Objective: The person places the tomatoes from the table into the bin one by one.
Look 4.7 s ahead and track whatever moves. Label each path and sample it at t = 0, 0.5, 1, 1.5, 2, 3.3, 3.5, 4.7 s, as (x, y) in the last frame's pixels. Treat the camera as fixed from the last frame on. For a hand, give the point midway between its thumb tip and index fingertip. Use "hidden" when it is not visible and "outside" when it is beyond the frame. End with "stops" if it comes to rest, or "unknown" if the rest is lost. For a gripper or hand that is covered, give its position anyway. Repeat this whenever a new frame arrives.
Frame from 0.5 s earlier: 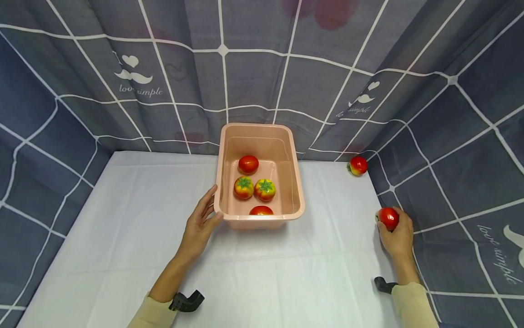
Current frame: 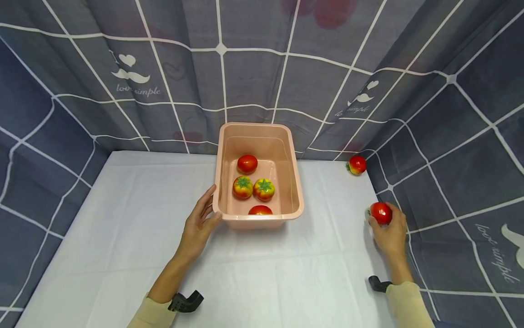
red tomato: (381, 213) (356, 204) (328, 197) (323, 196) (319, 181) (282, 157) (280, 157) (259, 174)
right hand: (382, 212) (355, 204) (328, 198) (324, 196) (319, 181) (279, 157) (276, 158) (292, 154)

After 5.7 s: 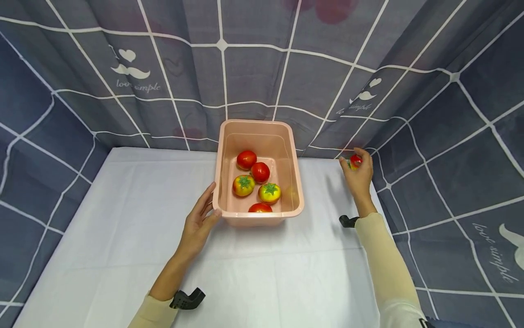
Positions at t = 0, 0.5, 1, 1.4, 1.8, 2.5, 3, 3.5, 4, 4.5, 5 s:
red tomato: (355, 161) (358, 163) (355, 163) (354, 163) (354, 164) (350, 171) (344, 181) (342, 187) (338, 177) (311, 167) (282, 164)
right hand: (349, 153) (360, 158) (359, 162) (358, 161) (358, 162) (354, 171) (349, 182) (348, 190) (344, 180) (316, 169) (284, 167)

